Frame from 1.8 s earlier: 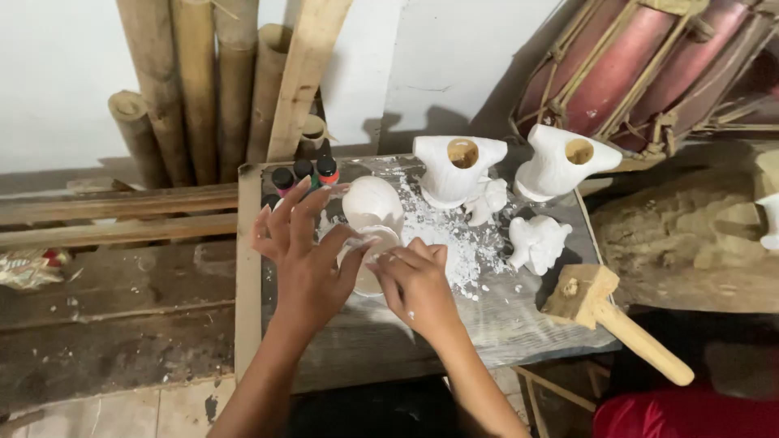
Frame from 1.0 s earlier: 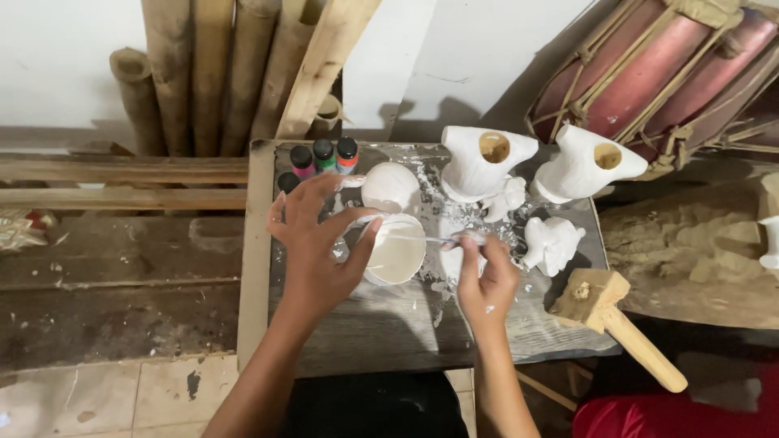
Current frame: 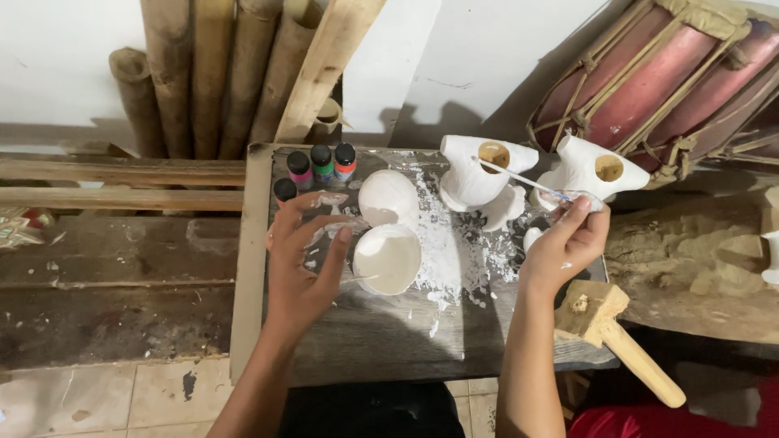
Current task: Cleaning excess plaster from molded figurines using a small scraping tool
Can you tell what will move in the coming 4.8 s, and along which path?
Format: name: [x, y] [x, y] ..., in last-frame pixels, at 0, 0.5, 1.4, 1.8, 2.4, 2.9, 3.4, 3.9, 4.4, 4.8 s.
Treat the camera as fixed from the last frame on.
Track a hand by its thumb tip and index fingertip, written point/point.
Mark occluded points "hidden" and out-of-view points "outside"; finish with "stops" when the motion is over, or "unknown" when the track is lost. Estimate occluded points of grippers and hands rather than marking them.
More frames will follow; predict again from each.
thin paintbrush coated in white: [536, 186] [532, 186] [526, 199] [522, 214] [520, 220] [539, 183] [530, 167] [531, 162] [539, 159] [542, 162]
left hand: [343, 228]/[353, 222] [364, 240]/[373, 231] [361, 239]/[368, 229] [362, 243]/[372, 232] [369, 242]/[378, 231] [372, 241]/[379, 230] [387, 241]/[398, 223] [387, 233]/[400, 216] [389, 239]/[397, 217] [394, 243]/[401, 224]
right hand: [587, 200]/[572, 208] [584, 197]/[567, 201] [570, 214]/[556, 216] [557, 229]/[546, 247] [561, 237]/[548, 255] [589, 201]/[574, 211] [579, 182]/[562, 179] [577, 171]/[556, 175] [587, 167]/[570, 176] [584, 171]/[567, 184]

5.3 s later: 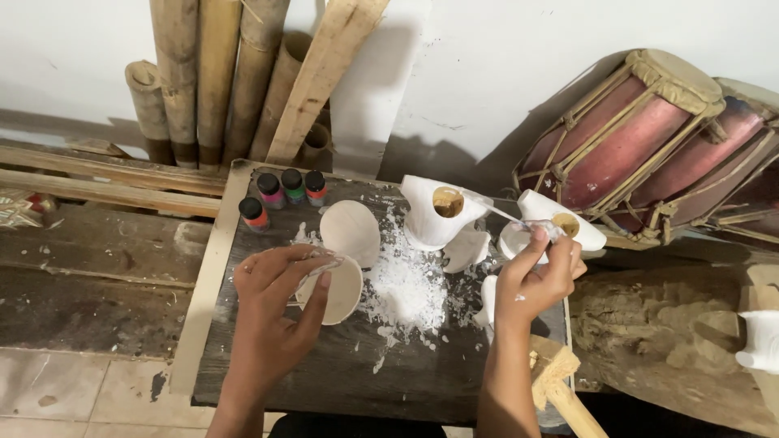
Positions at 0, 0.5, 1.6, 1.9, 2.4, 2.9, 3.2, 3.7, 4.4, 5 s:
thin paintbrush coated in white: [509, 217] [514, 214] [566, 301] [565, 308] [562, 310] [571, 320] [570, 327] [567, 354] [549, 358] [550, 350]
white torso figurine with neck hole: [441, 213] [441, 213] [463, 202] [458, 196] [459, 199] [458, 231] [438, 232] [423, 230] [413, 224] [427, 227]
left hand: [325, 281]/[333, 262] [385, 295]/[388, 268] [503, 195]/[439, 233] [496, 189]/[436, 228] [509, 196]/[440, 236] [506, 205]/[436, 246] [481, 230]/[436, 238] [406, 244]/[382, 212] [366, 181]/[381, 194] [406, 202]/[423, 216]
right hand: [546, 233]/[535, 237] [547, 229]/[535, 224] [614, 330]/[595, 357] [617, 340]/[594, 359] [612, 342]/[590, 356] [626, 353]/[598, 359] [624, 360]/[600, 365] [610, 382]/[589, 394] [592, 388]/[574, 402] [598, 378]/[574, 380]

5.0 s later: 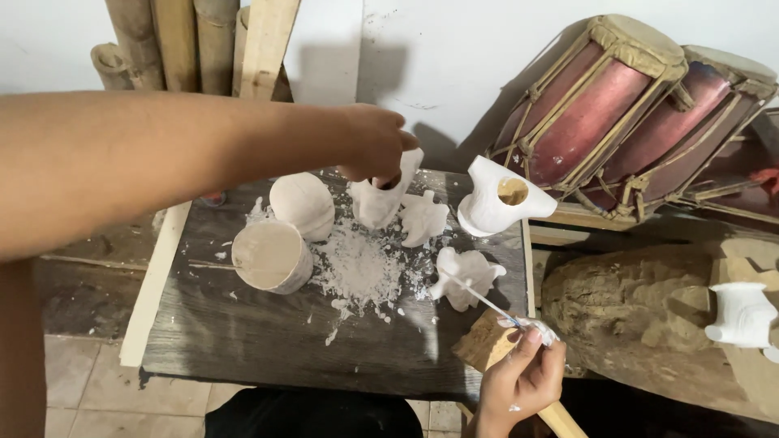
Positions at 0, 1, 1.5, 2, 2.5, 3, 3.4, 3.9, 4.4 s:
thin paintbrush coated in white: [497, 309] [518, 315] [510, 315] [498, 316] [481, 311] [463, 307] [456, 304] [353, 268] [280, 257]
white torso figurine with neck hole: [381, 192] [375, 191] [374, 196] stops
left hand: [354, 164]/[376, 182] [437, 116]/[394, 150] [436, 124]/[411, 148] [451, 175]/[402, 162] [438, 169]/[429, 172] [435, 164]/[394, 181] [447, 169]/[413, 182] [411, 155]/[384, 155] [240, 202]/[256, 191]
right hand: [540, 334]/[520, 339] [563, 337]/[539, 344] [558, 337]/[535, 344] [545, 339]/[526, 346] [528, 335]/[508, 344] [509, 328]/[491, 338] [502, 327]/[484, 337] [387, 283]/[377, 269] [276, 261]/[280, 266]

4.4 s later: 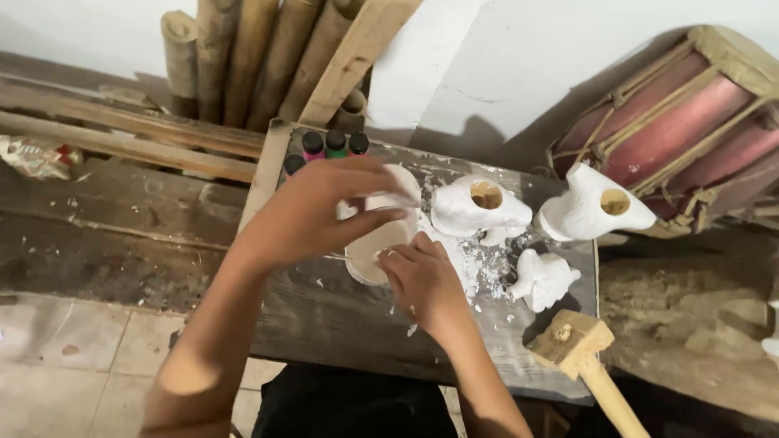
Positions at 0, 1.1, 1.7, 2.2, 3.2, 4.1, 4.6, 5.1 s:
thin paintbrush coated in white: [383, 258] [517, 251] [523, 253] [520, 248] [508, 237] [501, 242] [490, 242] [492, 242]
left hand: [401, 215]/[416, 204] [330, 257]/[339, 257] [342, 276]/[352, 273] [360, 297]/[365, 292] [384, 311]/[382, 303] [390, 309]/[395, 300] [386, 311]/[389, 300] [380, 308]/[383, 299]
right hand: [381, 263]/[381, 267] [563, 278]/[549, 276] [565, 276]/[549, 283] [558, 270]/[547, 275] [550, 267]/[539, 264] [537, 264]/[527, 261] [524, 266]/[516, 259] [525, 274]/[516, 263]

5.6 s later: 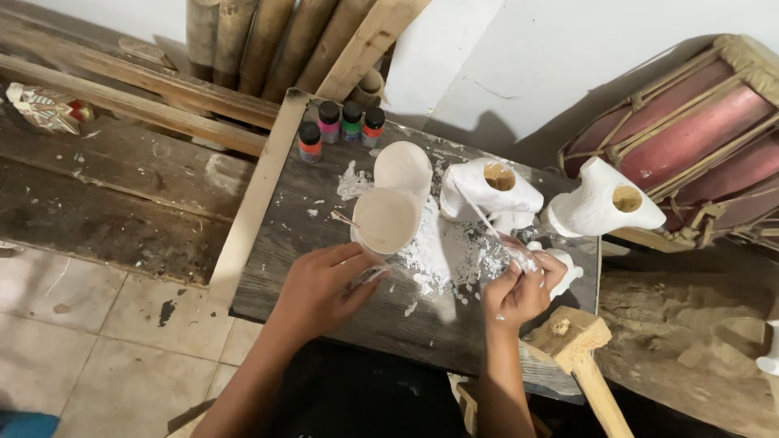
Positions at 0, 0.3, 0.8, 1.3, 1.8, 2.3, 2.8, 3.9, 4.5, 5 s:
thin paintbrush coated in white: [492, 229] [488, 236] [493, 246] [494, 265] [407, 231] [419, 235] [524, 250] [532, 253] [503, 250] [495, 245]
left hand: [379, 277]/[381, 269] [372, 278]/[376, 266] [368, 278]/[370, 268] [365, 279]/[370, 269] [364, 267]/[370, 263] [369, 268]/[362, 266] [371, 263]/[369, 263] [388, 268]/[389, 264] [392, 272]/[393, 266] [393, 273]/[394, 268]
right hand: [520, 265]/[512, 253] [511, 271]/[505, 262] [514, 281]/[510, 280] [511, 298]/[506, 296] [405, 236]/[401, 231] [444, 242]/[436, 242] [578, 274]/[563, 271] [564, 278]/[556, 273] [527, 272]/[522, 270] [519, 273]/[515, 265]

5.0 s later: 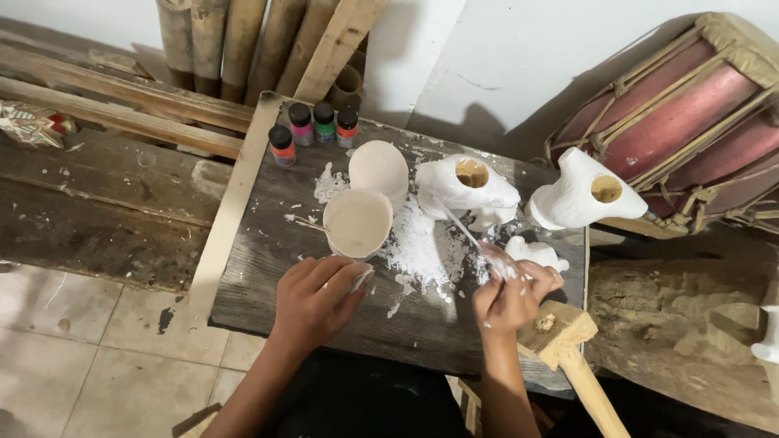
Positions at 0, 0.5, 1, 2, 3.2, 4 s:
thin paintbrush coated in white: [475, 241] [483, 244] [505, 248] [508, 252] [368, 234] [510, 241]
left hand: [366, 276]/[366, 271] [367, 273]/[371, 269] [366, 271]/[370, 263] [367, 264]/[373, 258] [348, 258]/[353, 249] [348, 257]/[347, 255]
right hand: [498, 268]/[496, 261] [507, 268]/[502, 263] [539, 282]/[532, 274] [533, 290]/[527, 282] [365, 241]/[366, 242] [555, 261]/[535, 261]

